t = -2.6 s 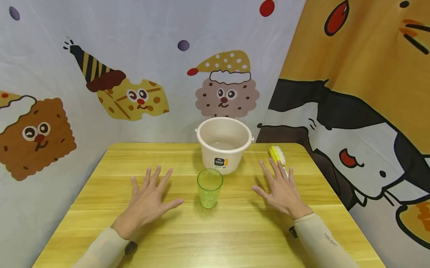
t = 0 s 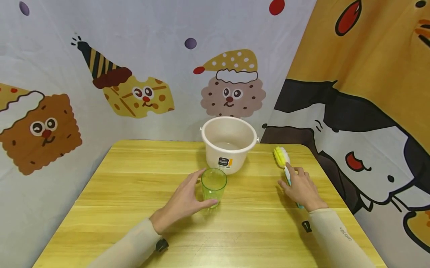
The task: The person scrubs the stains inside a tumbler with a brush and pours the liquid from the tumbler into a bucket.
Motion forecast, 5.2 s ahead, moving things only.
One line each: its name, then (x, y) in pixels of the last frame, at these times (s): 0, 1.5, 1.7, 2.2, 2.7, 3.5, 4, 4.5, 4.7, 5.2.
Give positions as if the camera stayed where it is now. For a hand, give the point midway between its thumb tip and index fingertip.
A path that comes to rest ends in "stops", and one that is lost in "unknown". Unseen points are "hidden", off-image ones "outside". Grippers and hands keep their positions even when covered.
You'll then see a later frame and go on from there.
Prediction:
yellow and white sponge brush with blue handle: (287, 173) (286, 172) (286, 173) (285, 172) (284, 172) (284, 170) (282, 166) (281, 161) (281, 160) (281, 157)
right hand: (285, 173) (291, 182) (290, 183) (289, 182) (289, 181) (288, 179) (287, 175) (285, 170) (285, 168) (285, 164)

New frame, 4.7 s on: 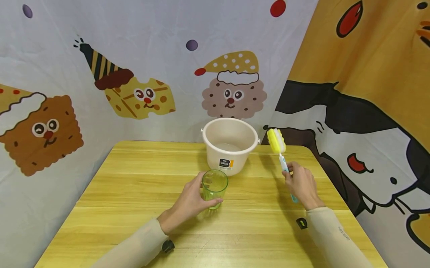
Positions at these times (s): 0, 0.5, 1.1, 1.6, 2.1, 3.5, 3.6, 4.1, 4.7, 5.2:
yellow and white sponge brush with blue handle: (283, 162) (283, 158) (284, 153) (283, 152) (280, 154) (267, 158) (267, 159) (263, 161) (256, 168) (252, 166)
right hand: (287, 170) (286, 166) (290, 161) (289, 160) (288, 160) (279, 163) (279, 163) (277, 165) (274, 166) (268, 159)

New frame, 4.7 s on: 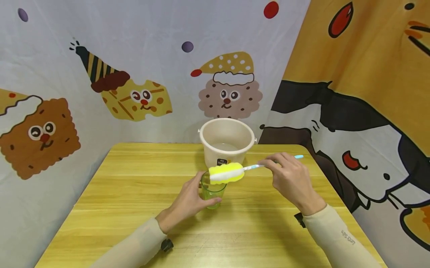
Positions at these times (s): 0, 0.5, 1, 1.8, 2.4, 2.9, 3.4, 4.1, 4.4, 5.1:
yellow and white sponge brush with blue handle: (253, 167) (248, 165) (241, 163) (226, 167) (220, 171) (220, 172) (220, 172) (221, 174) (221, 174) (224, 167)
right hand: (270, 164) (264, 157) (249, 156) (231, 164) (224, 171) (222, 173) (223, 175) (224, 175) (225, 175) (226, 168)

